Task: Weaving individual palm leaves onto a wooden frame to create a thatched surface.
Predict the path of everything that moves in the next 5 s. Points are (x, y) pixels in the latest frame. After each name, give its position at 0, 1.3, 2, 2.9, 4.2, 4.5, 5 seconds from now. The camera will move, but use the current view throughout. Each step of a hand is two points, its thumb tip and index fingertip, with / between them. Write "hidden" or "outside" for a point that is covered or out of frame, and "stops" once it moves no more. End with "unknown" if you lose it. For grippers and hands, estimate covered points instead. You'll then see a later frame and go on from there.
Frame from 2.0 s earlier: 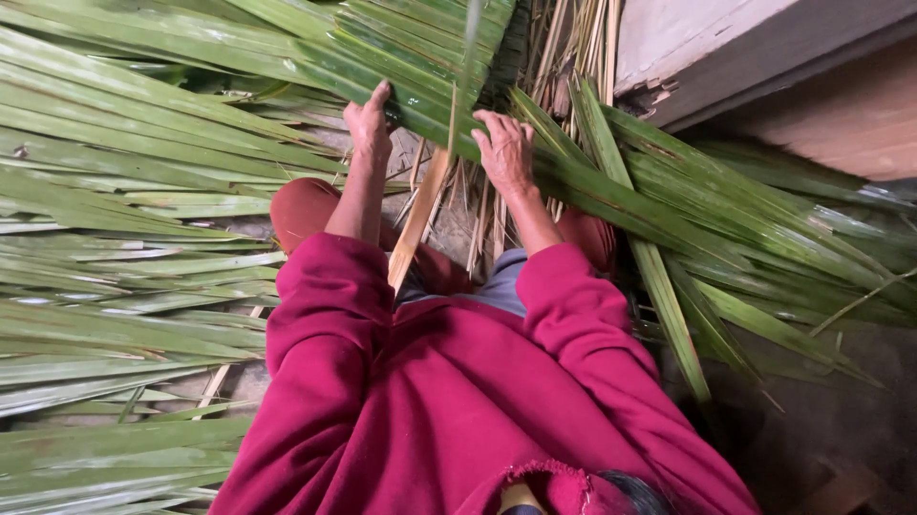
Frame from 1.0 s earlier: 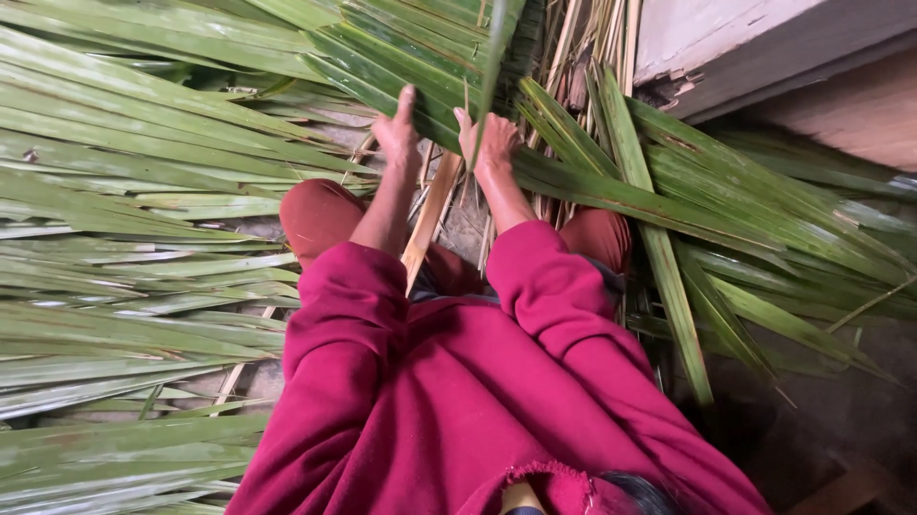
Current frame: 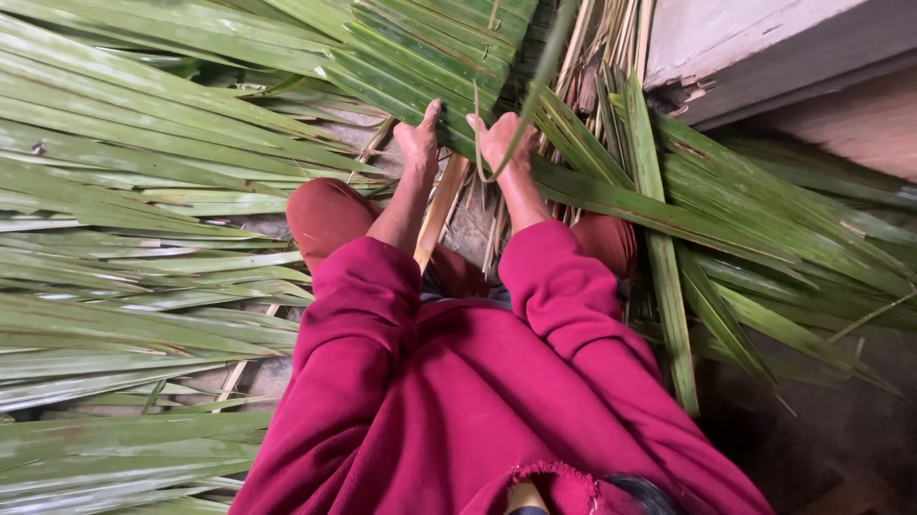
long green palm leaf: (450, 129) (433, 117) (428, 112) (411, 100) (397, 101) (387, 104) (366, 125)
left hand: (437, 105)/(429, 113) (461, 114)/(447, 119) (460, 108)/(450, 121) (447, 103)/(409, 141) (384, 66)/(378, 86) (382, 84)/(380, 100) (378, 99)/(375, 126)
right hand: (472, 124)/(497, 141) (466, 120)/(490, 138) (480, 111)/(497, 127) (472, 97)/(478, 105) (478, 116)/(494, 122) (481, 116)/(492, 126) (496, 126)/(501, 120)

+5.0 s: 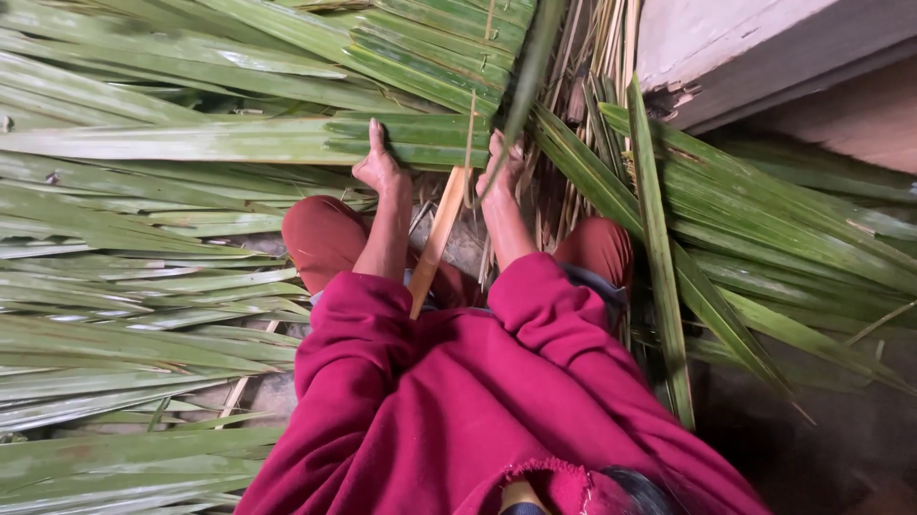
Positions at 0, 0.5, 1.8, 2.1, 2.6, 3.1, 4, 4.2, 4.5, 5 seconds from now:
long green palm leaf: (365, 139) (357, 124) (361, 124) (362, 104) (364, 98) (356, 77) (359, 95) (356, 84) (358, 95) (361, 97)
left hand: (375, 114)/(374, 140) (375, 101)/(383, 122) (378, 100)/(376, 124) (382, 90)/(377, 110) (379, 87)/(390, 114) (373, 75)/(381, 100) (376, 79)/(388, 110) (376, 74)/(380, 109) (427, 90)/(428, 109) (458, 105)/(448, 125)
right hand: (493, 134)/(497, 129) (496, 128)/(502, 124) (480, 129)/(491, 126) (483, 124)/(488, 123) (489, 126)/(494, 128) (490, 130)/(504, 127) (488, 109)/(501, 108) (485, 110)/(496, 108) (474, 107)/(491, 113) (469, 105)/(486, 115)

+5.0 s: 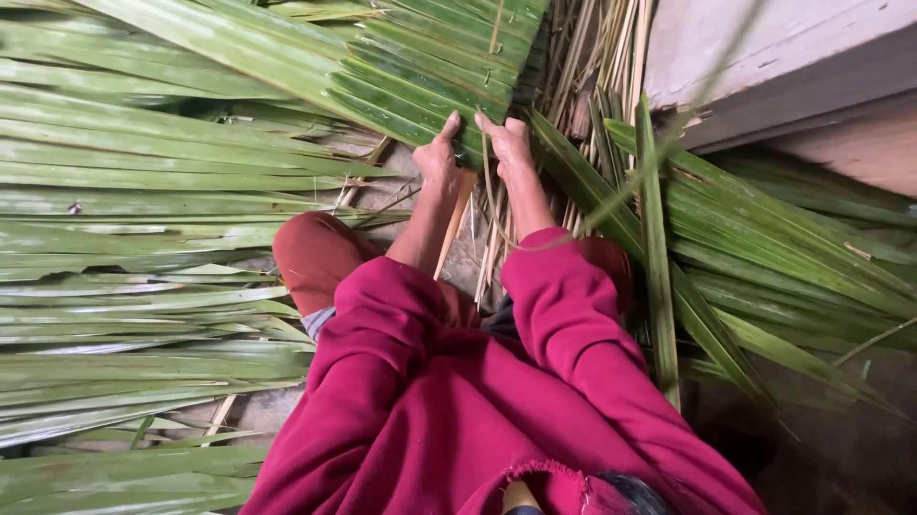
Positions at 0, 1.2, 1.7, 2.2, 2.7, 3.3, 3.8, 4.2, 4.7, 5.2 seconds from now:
palm thatch panel on wooden slat: (456, 57) (469, 15) (456, 38) (454, 49) (455, 47) (455, 50) (455, 50) (456, 52) (456, 51) (445, 43)
thin green binding strip: (652, 160) outside (558, 51) (536, 51) (526, 50) (496, 156) (463, 165) (343, 142) (484, 55) (384, 204)
right hand: (471, 115)/(486, 125) (507, 43)/(506, 43) (496, 101)/(496, 99) (482, 104)/(483, 105) (478, 108)/(480, 109) (475, 108)/(479, 107) (478, 110)/(481, 108) (473, 113)/(479, 111) (473, 109)/(477, 111) (499, 115)/(504, 99)

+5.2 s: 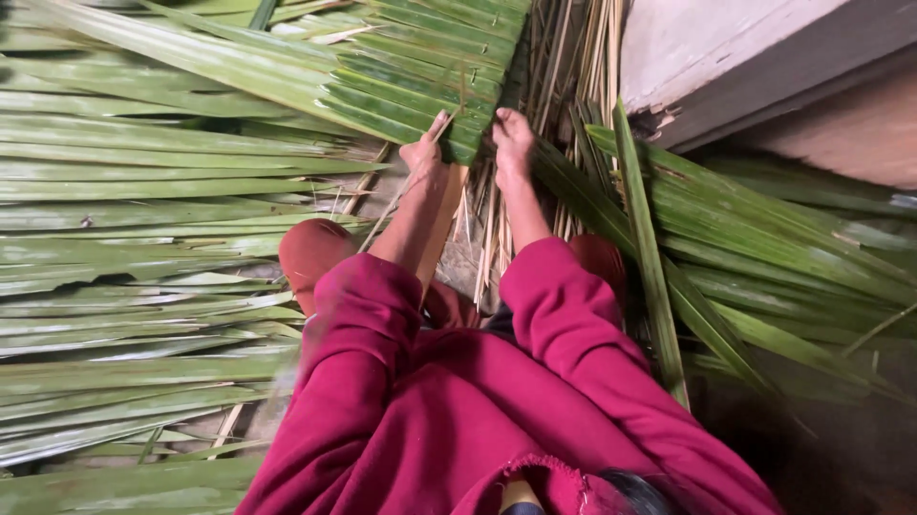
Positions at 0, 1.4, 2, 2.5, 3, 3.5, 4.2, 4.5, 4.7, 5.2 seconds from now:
thin green binding strip: (384, 217) (486, 46) (342, 131) (439, 162) (458, 191) (465, 180) (501, 108) (477, 75) (476, 91) (480, 59)
left hand: (445, 118)/(435, 134) (449, 94)/(440, 111) (447, 104)/(437, 122) (442, 120)/(434, 135) (440, 124)/(434, 140) (441, 131)/(434, 144) (437, 132)/(429, 141) stops
right hand: (493, 126)/(497, 111) (457, 144)/(463, 130) (463, 146)/(470, 120) (486, 144)/(491, 117) (462, 125)/(465, 127) (456, 145)/(460, 149) (529, 79)/(532, 59) (497, 82)/(492, 77) (482, 79)/(477, 73) (471, 79)/(462, 82)

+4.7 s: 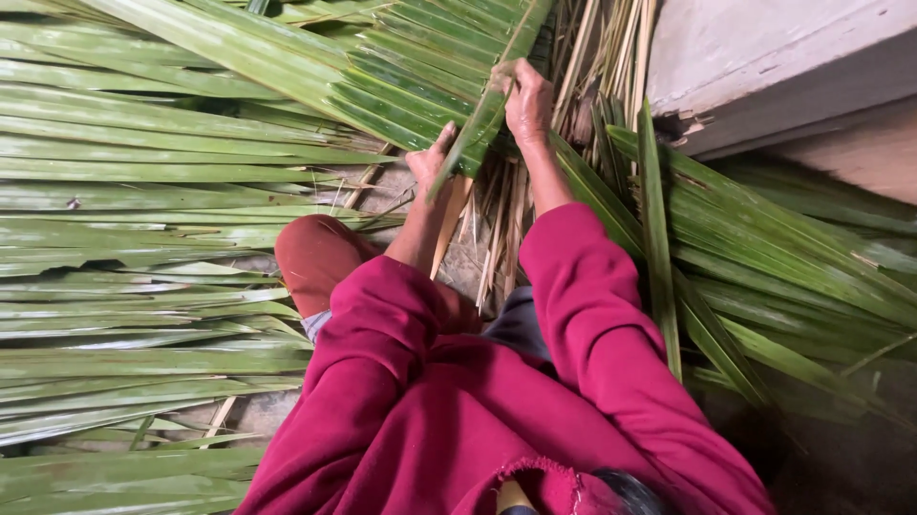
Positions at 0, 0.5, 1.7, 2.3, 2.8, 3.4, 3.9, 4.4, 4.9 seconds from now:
long green palm leaf: (360, 112) (361, 113) (366, 106) (372, 103) (369, 107) (365, 105) (371, 106) (372, 103) (372, 96)
thin green binding strip: (494, 89) (499, 56) (492, 66) (499, 64) (496, 72) (496, 64) (502, 68) stops
left hand: (451, 129)/(450, 134) (452, 131)/(446, 132) (469, 131)/(456, 149) (470, 131)/(460, 135) (467, 130)/(457, 137) (467, 125)/(457, 134) (473, 113)/(461, 123) (473, 117)/(461, 127) (476, 121)/(464, 128)
right hand: (501, 76)/(496, 70) (489, 75)/(480, 79) (466, 141)/(473, 137) (460, 150)/(471, 146) (457, 154)/(462, 146) (461, 143)/(467, 144) (468, 136)/(475, 147) (469, 141)/(473, 141) (464, 145)/(470, 136)

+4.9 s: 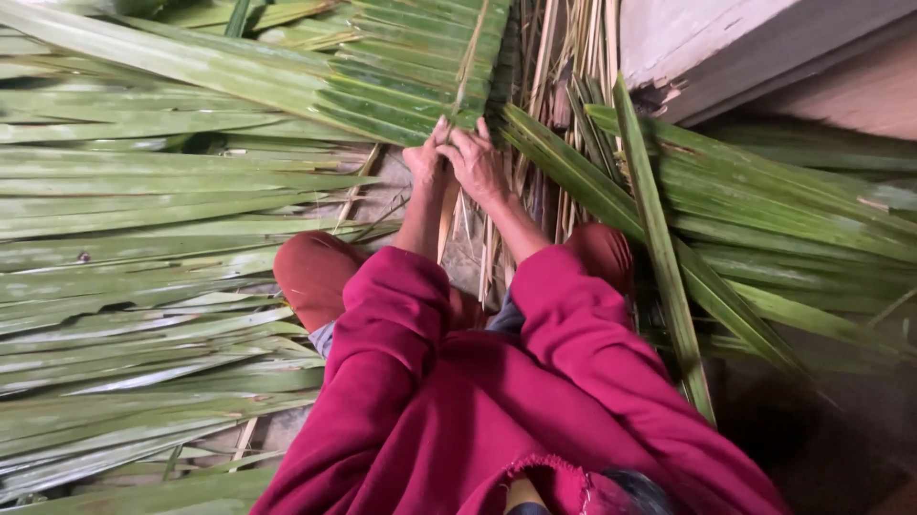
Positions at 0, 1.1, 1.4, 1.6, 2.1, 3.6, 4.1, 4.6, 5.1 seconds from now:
thin green binding strip: (467, 64) (469, 75) (471, 68) (472, 72) (469, 84) (460, 95) (457, 110) (552, 182) (415, 83)

